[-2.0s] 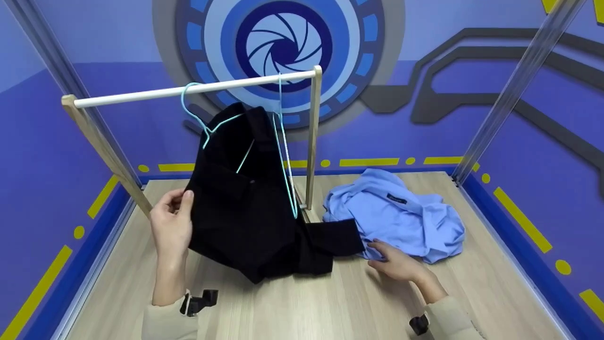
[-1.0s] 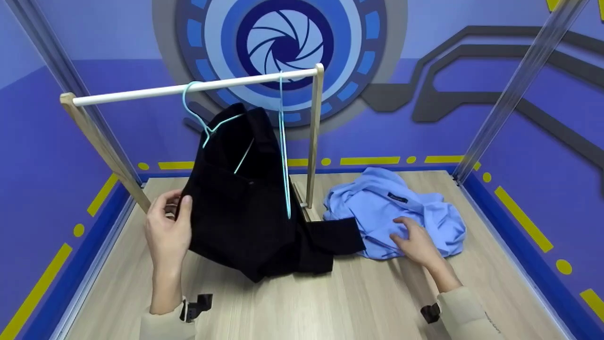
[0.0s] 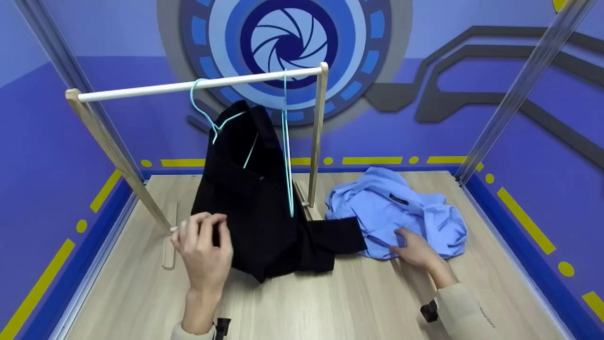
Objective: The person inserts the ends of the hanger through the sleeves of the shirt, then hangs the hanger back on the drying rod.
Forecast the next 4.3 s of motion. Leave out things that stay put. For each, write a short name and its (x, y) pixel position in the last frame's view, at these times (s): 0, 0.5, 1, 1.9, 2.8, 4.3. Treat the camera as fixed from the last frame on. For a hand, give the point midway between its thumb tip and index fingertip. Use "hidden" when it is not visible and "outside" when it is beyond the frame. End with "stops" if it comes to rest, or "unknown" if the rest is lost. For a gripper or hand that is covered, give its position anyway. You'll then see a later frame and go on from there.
black shirt on a hanger: (250, 208) (250, 208) (246, 209) (239, 207) (224, 207) (219, 209)
light blue shirt: (396, 215) (396, 215) (395, 218) (391, 221) (387, 227) (380, 245)
left hand: (227, 222) (260, 232) (323, 259) (325, 268) (295, 255) (344, 270)
right hand: (395, 243) (395, 251) (397, 261) (397, 268) (394, 277) (388, 302)

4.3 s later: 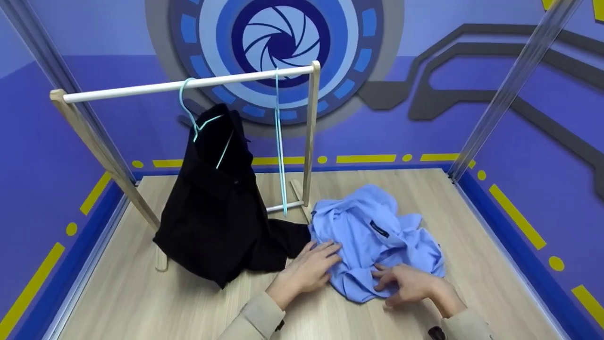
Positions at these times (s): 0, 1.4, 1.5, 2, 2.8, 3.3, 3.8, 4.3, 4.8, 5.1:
light blue shirt: (375, 244) (357, 243) (356, 244) (349, 244) stops
left hand: (339, 268) (321, 289) (321, 291) (322, 301) (321, 244) (312, 240) (309, 249) (305, 245) (309, 240) (313, 242)
right hand: (383, 300) (373, 290) (371, 289) (361, 287) (360, 275) (386, 242) (391, 239) (385, 250) (380, 251) (379, 248)

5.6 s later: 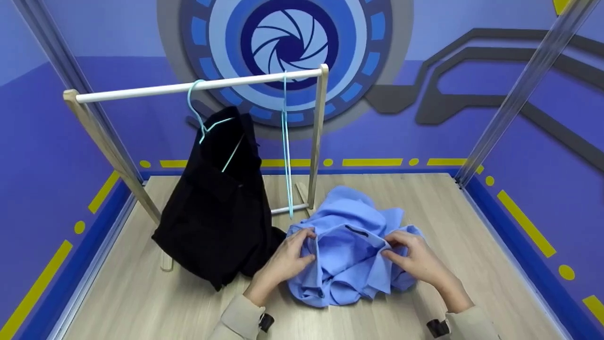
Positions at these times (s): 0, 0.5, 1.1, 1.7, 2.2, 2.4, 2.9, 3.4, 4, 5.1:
left hand: (318, 248) (317, 251) (310, 235) (304, 225) (298, 218) (296, 217) (294, 218) (293, 220) (289, 220) (289, 191)
right hand: (383, 252) (380, 251) (375, 244) (372, 241) (369, 249) (369, 252) (374, 242) (376, 236) stops

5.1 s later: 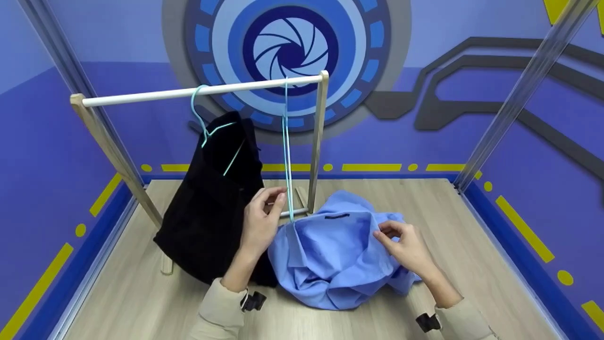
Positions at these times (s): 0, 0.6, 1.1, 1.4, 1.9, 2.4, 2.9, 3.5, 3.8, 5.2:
left hand: (290, 195) (302, 191) (312, 190) (316, 187) (318, 184) (318, 183) (311, 183) (299, 185) (295, 186) (276, 187)

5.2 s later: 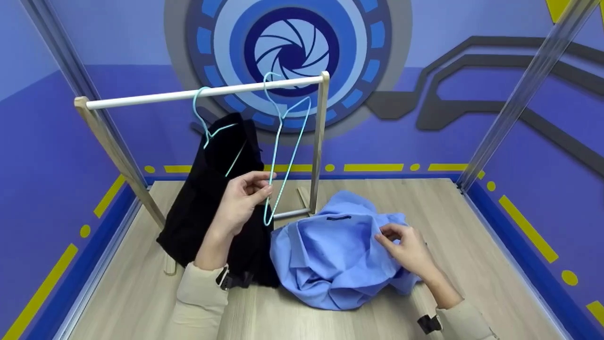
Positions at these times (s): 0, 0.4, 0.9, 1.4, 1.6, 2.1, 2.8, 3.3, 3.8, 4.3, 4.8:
teal wire hanger: (284, 144) (280, 151) (272, 157) (267, 165) (264, 167) (260, 169) (263, 180) (262, 185) (260, 189) (262, 195) (264, 200)
left hand: (277, 187) (273, 194) (264, 202) (256, 207) (251, 207) (245, 207) (237, 211) (233, 213) (227, 217) (224, 222) (222, 224)

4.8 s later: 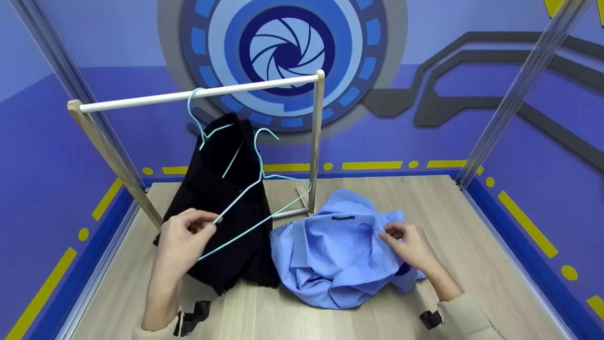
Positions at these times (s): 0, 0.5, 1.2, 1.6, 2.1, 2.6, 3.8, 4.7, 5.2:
teal wire hanger: (261, 200) (268, 202) (279, 205) (288, 213) (300, 225) (306, 230) (319, 231) (328, 232) (331, 232)
left hand: (219, 226) (223, 228) (229, 229) (235, 234) (245, 240) (254, 242) (268, 243) (279, 246) (283, 247)

